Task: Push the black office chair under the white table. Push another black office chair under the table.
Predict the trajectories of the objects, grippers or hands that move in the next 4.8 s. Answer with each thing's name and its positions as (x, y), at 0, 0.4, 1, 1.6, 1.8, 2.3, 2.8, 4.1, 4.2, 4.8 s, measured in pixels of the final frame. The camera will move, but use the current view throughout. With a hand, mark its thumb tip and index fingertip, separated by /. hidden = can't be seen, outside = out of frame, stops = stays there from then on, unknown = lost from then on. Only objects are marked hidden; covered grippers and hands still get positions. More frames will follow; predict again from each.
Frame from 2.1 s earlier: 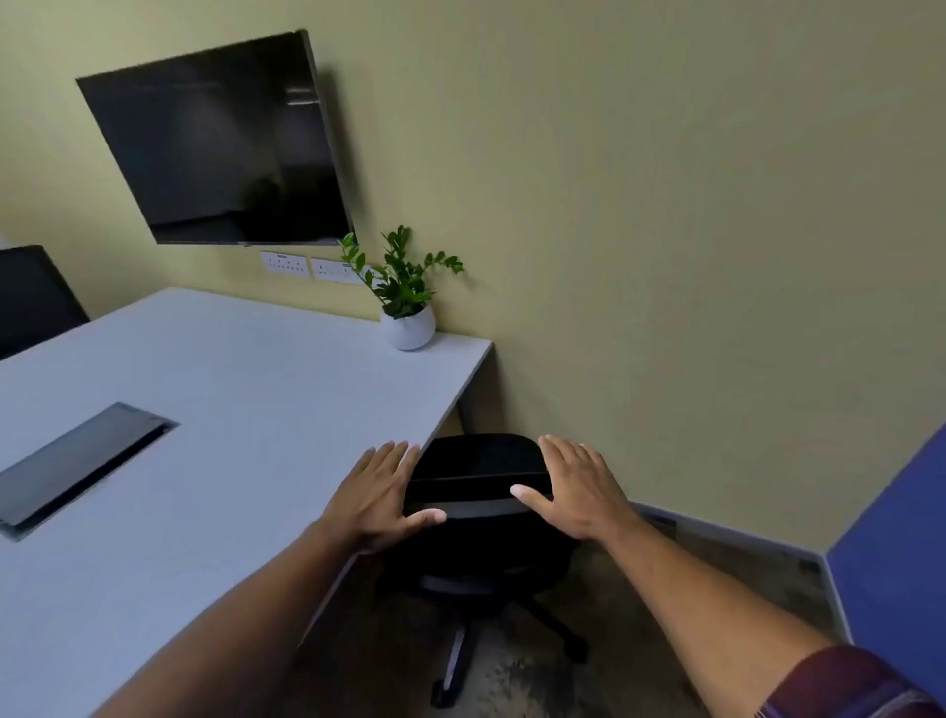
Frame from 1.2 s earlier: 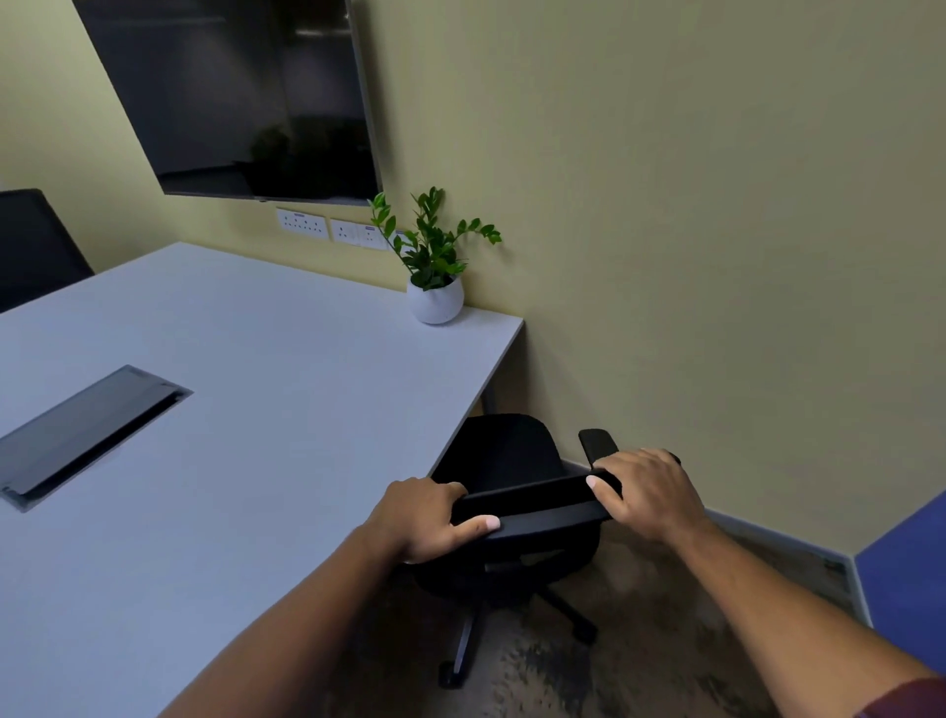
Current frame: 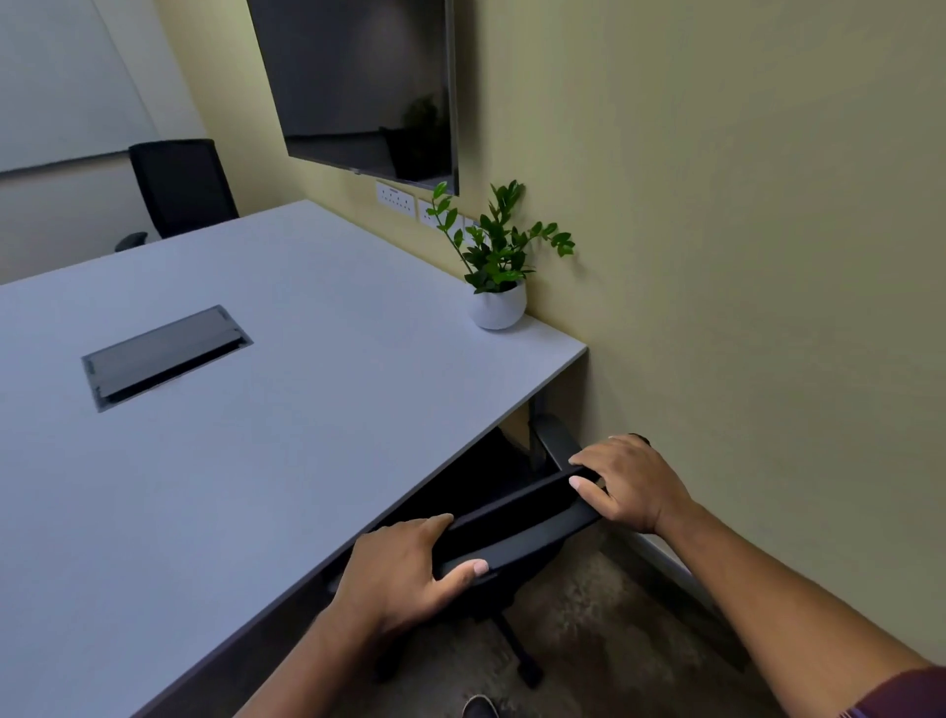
black office chair: (495, 540) (508, 502) (515, 485) (503, 467) (499, 470) (468, 486) stops
left hand: (483, 559)/(455, 501) (500, 504)/(467, 468) (513, 448)/(472, 445) (502, 413)/(466, 412) (499, 409)/(465, 415) (480, 408)/(421, 408) (401, 493)/(315, 500) unknown
right hand: (574, 474)/(577, 463) (570, 431)/(569, 422) (562, 387)/(553, 381) (548, 364)/(543, 362) (547, 366)/(542, 363) (545, 362)/(526, 343) (458, 402)/(431, 374) unknown

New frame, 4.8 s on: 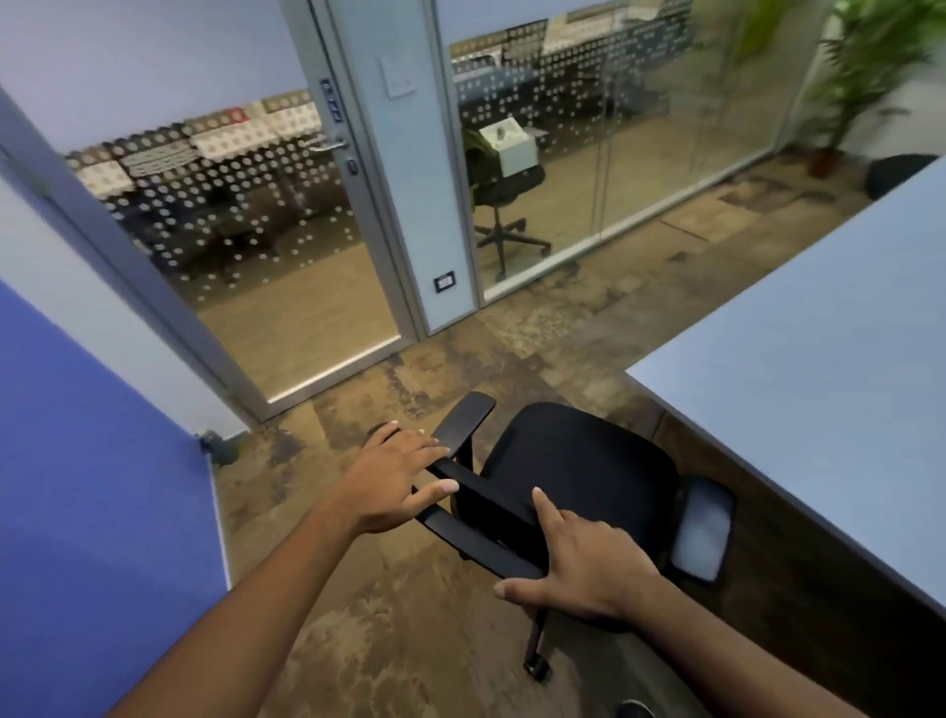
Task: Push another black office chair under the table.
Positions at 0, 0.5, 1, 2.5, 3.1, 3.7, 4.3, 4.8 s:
black office chair: (540, 496) (554, 504) (584, 547) (809, 658) (822, 632) (865, 632) (881, 639) (869, 624)
left hand: (453, 477)/(447, 451) (461, 495)/(461, 474) (502, 558)/(498, 526) (908, 670)/(834, 607) outside/(935, 571) outside outside outside
right hand: (496, 586)/(537, 480) (505, 605)/(580, 575) (565, 708)/(644, 669) outside outside outside outside outside

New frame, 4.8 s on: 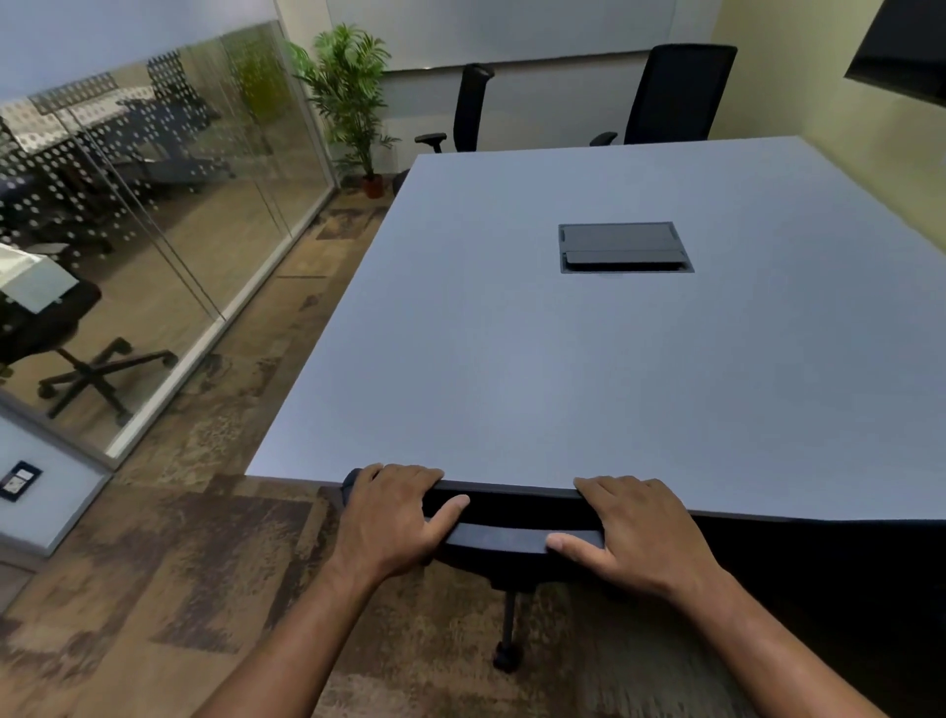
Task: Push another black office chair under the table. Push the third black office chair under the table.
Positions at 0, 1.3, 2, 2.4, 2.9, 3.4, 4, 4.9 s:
left hand: (463, 491)/(443, 478) (125, 355)/(102, 322) (171, 228)/(165, 208) (197, 179)/(198, 165) (250, 140)/(251, 127) (295, 109)/(296, 101) (335, 83)/(340, 76) (400, 57)/(409, 51)
right hand: (552, 529)/(582, 498) (163, 349)/(200, 301) (202, 222)/(239, 201) (232, 180)/(258, 158) (273, 142)/(296, 126) (309, 98)/(332, 89) (352, 80)/(370, 70) (412, 59)/(428, 56)

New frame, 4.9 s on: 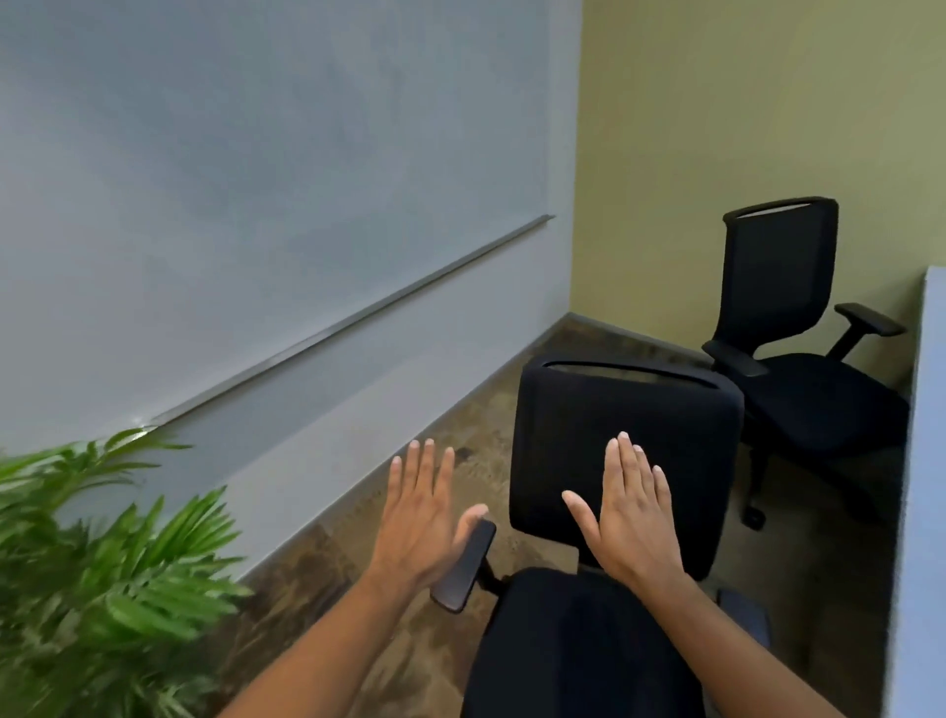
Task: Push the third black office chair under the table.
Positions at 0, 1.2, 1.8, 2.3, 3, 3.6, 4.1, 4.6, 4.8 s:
black office chair: (599, 563) (599, 563) (599, 563) (599, 563) (599, 553) (624, 517) (668, 487) (706, 450) (717, 442)
left hand: (484, 510)/(447, 453) (454, 347)/(468, 318) (595, 328)/(633, 301) (676, 397)/(733, 397) (661, 399)/(682, 415) (672, 372)/(691, 396) (696, 346)/(716, 368) (719, 320)/(734, 342) (726, 318)/(741, 341)
right hand: (571, 496)/(615, 448) (515, 369)/(570, 366) (608, 369)/(662, 395) (619, 382)/(657, 426) (595, 362)/(600, 406) (593, 351)/(616, 380) (611, 345)/(647, 368) (634, 338)/(678, 355) (645, 340)/(691, 357)

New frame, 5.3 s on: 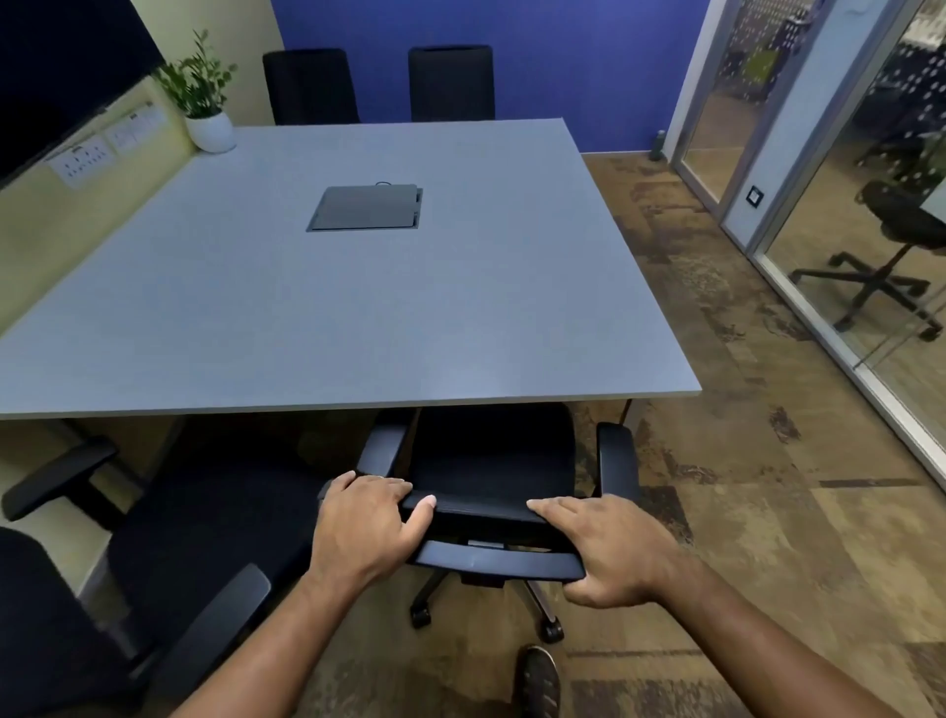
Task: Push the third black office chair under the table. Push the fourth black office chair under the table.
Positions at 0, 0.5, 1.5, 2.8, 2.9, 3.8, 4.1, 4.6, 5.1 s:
black office chair: (485, 511) (481, 470) (500, 445) (463, 429) stops
black office chair: (148, 585) (148, 585) (148, 585) (148, 585) (148, 585) (148, 585) (148, 585) outside outside
left hand: (427, 498)/(409, 497) (436, 423)/(416, 430) (468, 362)/(448, 377) (262, 328)/(227, 296) (220, 332)/(182, 300) outside outside outside outside
right hand: (559, 584)/(531, 499) (554, 476)/(523, 419) (547, 381)/(550, 354) (328, 303)/(362, 263) (287, 308)/(323, 266) outside outside outside outside

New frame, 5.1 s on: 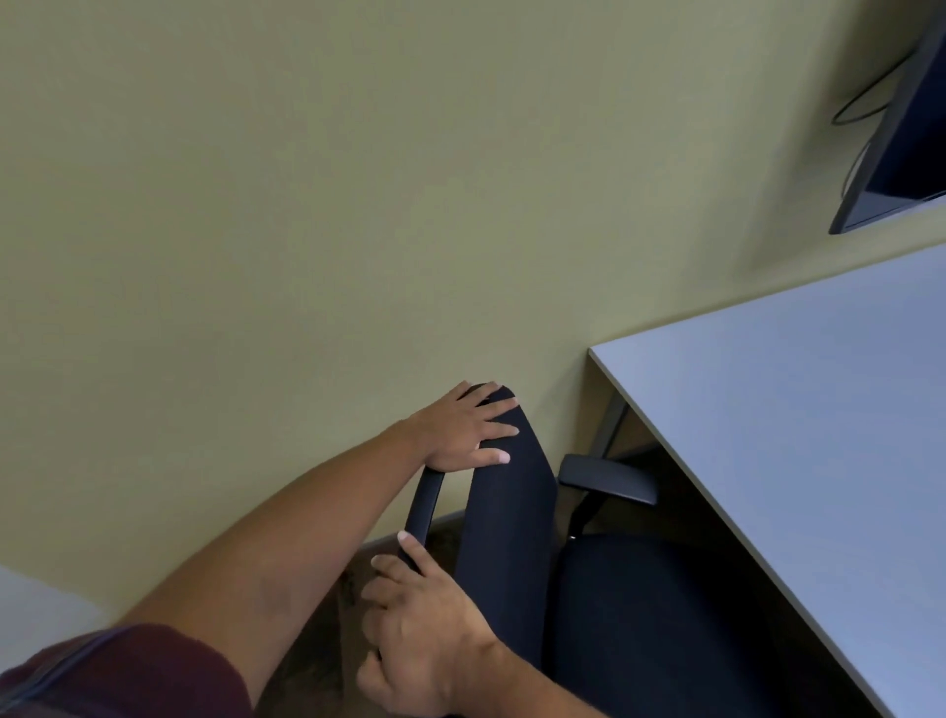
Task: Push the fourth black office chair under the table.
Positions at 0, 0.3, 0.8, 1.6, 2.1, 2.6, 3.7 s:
black office chair: (525, 563) (533, 583) (594, 603) (695, 591) (746, 594) (768, 556) (756, 516)
left hand: (507, 452)/(515, 425) (491, 472)/(505, 450) (537, 481)/(545, 460) (655, 505)/(651, 472) (724, 519)/(709, 492) (738, 483)/(721, 470) (724, 439)/(715, 427)
right hand: (362, 645)/(381, 624) (387, 689)/(374, 652) outside/(471, 621) (712, 673)/(795, 610) (793, 664)/(853, 630) (803, 604)/(855, 602) (788, 554)/(832, 552)

